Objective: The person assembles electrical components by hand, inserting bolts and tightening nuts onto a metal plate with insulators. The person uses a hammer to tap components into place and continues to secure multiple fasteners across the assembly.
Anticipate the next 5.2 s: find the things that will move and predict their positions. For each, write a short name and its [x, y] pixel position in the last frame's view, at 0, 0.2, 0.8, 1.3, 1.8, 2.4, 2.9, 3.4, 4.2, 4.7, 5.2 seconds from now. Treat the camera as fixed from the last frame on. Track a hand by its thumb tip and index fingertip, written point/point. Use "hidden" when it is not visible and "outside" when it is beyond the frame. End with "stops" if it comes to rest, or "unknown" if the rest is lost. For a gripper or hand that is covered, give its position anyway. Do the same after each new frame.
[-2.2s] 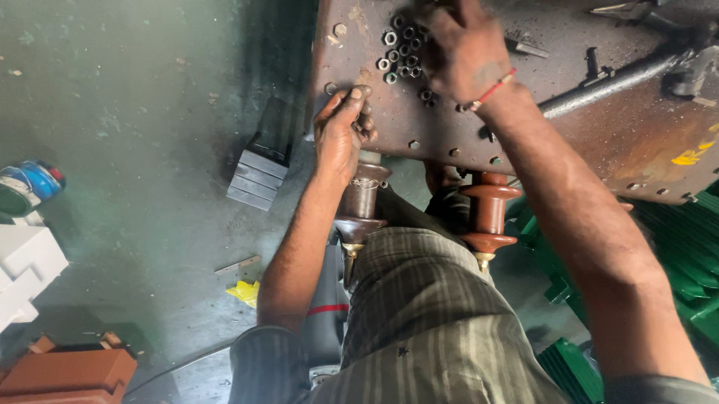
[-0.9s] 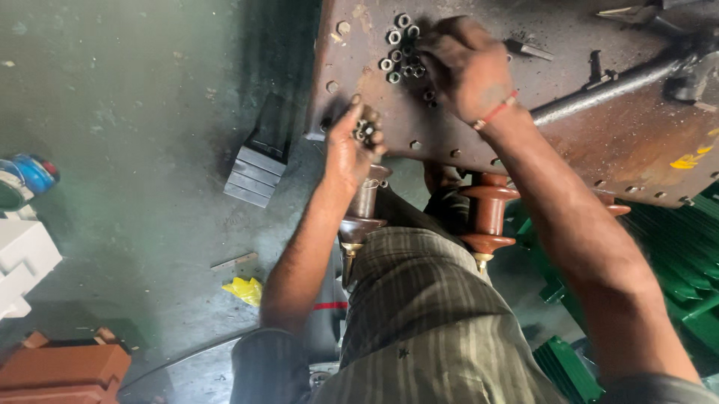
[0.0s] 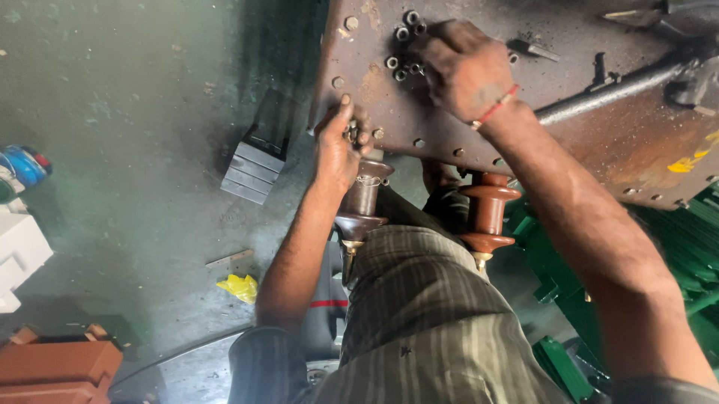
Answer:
handful of steel hex nuts: [353, 132] hidden hidden hidden hidden hidden [356, 126] [458, 214] hidden hidden hidden
left hand: [346, 100]/[360, 110] [369, 104]/[371, 100] [381, 84]/[379, 64] [385, 64]/[383, 47] [392, 51]/[416, 12] [409, 35]/[408, 17] [352, 100]/[370, 103] [449, 181]/[462, 193] [507, 183]/[494, 186] [543, 189]/[525, 181] [585, 181]/[569, 162]
right hand: [431, 67]/[419, 40] [426, 58]/[413, 45] [455, 70]/[449, 65] [459, 79]/[463, 66] [450, 144]/[448, 143] [450, 108]/[453, 86] [482, 121]/[484, 117] [463, 252]/[473, 253] [526, 196]/[516, 185] [565, 154]/[561, 144] [559, 149]/[561, 143]

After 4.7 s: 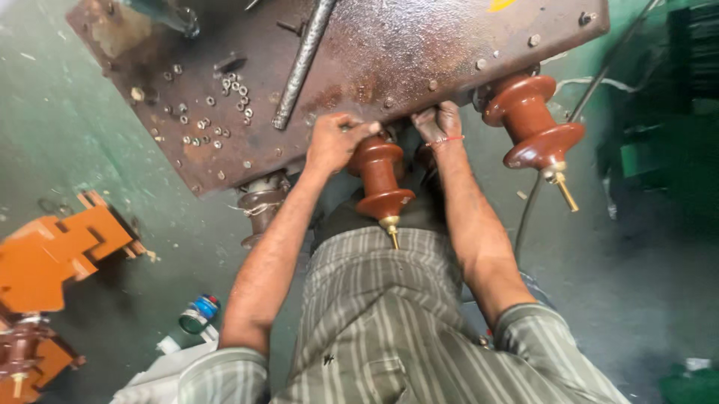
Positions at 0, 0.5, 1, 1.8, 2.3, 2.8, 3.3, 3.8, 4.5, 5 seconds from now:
left hand: [375, 127]/[364, 131] [423, 88]/[399, 86] [424, 87]/[414, 64] [420, 82]/[414, 70] [419, 79]/[413, 68] [417, 73]/[414, 67] [423, 76]/[417, 64] [422, 69]/[418, 62] stops
right hand: [432, 76]/[427, 70] [430, 76]/[424, 70] [424, 84]/[425, 77] [424, 89]/[424, 90] [420, 91]/[422, 94] [419, 90]/[421, 88] [429, 87]/[423, 85] [427, 83]/[420, 84] [431, 79]/[419, 77] [434, 75]/[414, 67]

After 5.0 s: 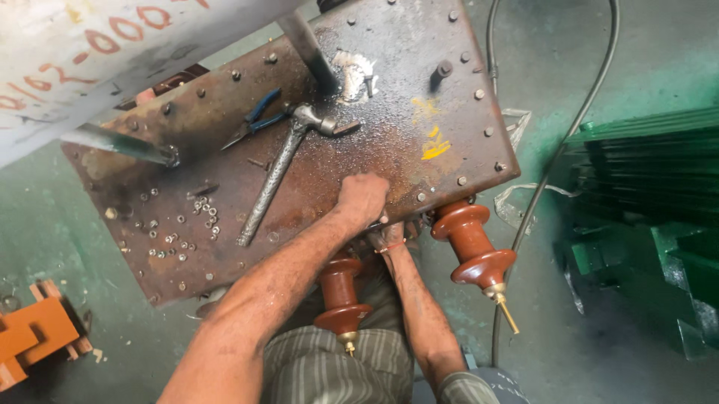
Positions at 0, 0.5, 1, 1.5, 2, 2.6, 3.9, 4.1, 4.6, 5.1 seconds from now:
left hand: [379, 198]/[376, 194] [392, 225]/[384, 217] [411, 257]/[416, 248] [422, 203]/[407, 184] [412, 178]/[407, 172] stops
right hand: [389, 201]/[373, 192] [403, 219]/[389, 221] [420, 231]/[409, 231] [409, 221]/[406, 213] [407, 195]/[407, 190] [414, 203]/[412, 199] [416, 198]/[415, 203] [411, 196]/[413, 201] [413, 196]/[413, 193] [415, 194]/[417, 200]

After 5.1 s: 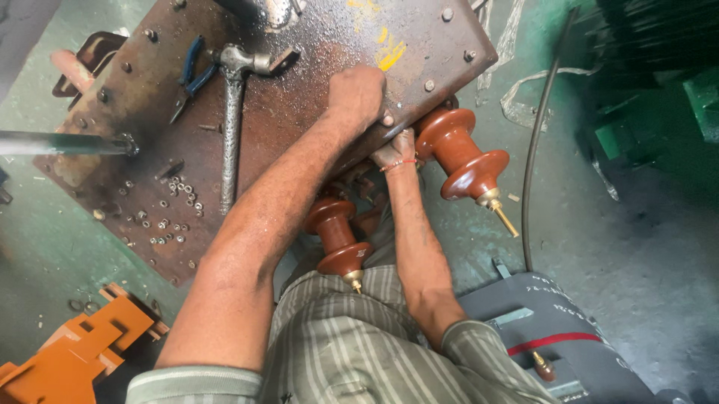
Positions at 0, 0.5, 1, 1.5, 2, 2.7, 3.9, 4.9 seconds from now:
left hand: [377, 99]/[372, 94] [384, 93]/[377, 89] [380, 88]/[379, 88] [401, 98]/[382, 92] [372, 69]/[373, 77] [390, 98]/[393, 101] [437, 81]/[430, 80] [405, 101]/[391, 89]
right hand: [389, 110]/[392, 117] [393, 110]/[390, 100] [391, 102]/[387, 96] [429, 204]/[423, 190] [530, 102]/[521, 104] [518, 67]/[504, 61] [482, 29]/[464, 47] [402, 72]/[386, 85]

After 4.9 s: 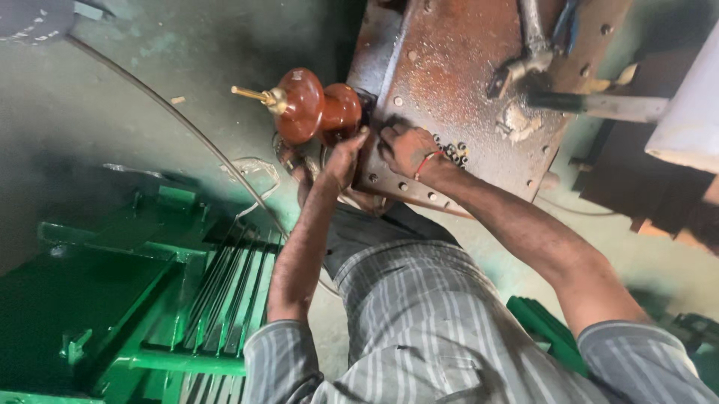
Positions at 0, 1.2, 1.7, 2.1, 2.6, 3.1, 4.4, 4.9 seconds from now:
left hand: [362, 132]/[376, 133] [376, 134]/[387, 132] [382, 136]/[389, 129] [382, 140]/[393, 131] [383, 127]/[398, 131] [378, 111]/[376, 113] [375, 123]/[391, 124] [378, 119]/[391, 113]
right hand: [384, 151]/[388, 134] [389, 147]/[392, 130] [391, 149]/[397, 132] [400, 149]/[395, 130] [393, 149]/[396, 127] [391, 144]/[396, 126] [396, 146]/[401, 130] [397, 144]/[401, 129]

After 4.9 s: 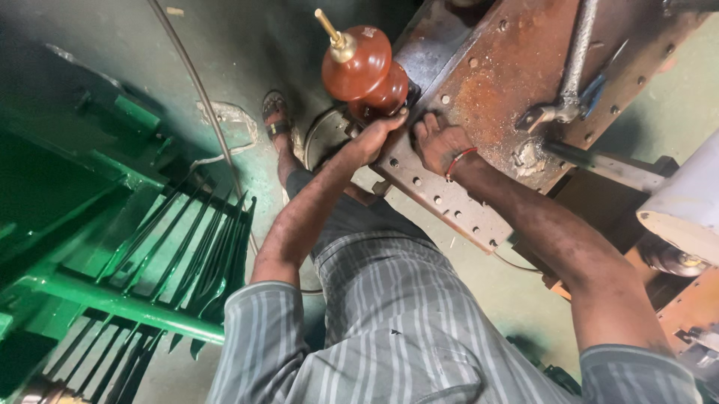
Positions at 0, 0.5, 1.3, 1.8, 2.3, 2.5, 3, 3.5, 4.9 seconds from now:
left hand: [406, 113]/[415, 113] [408, 119]/[413, 117] [407, 119]/[409, 127] [406, 122]/[408, 126] [402, 117]/[401, 123] [401, 117]/[397, 121] [397, 119]/[393, 130] [392, 119]/[390, 127] [389, 122]/[389, 111]
right hand: [417, 143]/[424, 131] [418, 141]/[422, 130] [415, 139]/[423, 128] [419, 140]/[421, 126] [408, 135]/[421, 124] [412, 135]/[419, 130] [411, 136]/[418, 132] [408, 133]/[416, 131] [400, 132]/[404, 130]

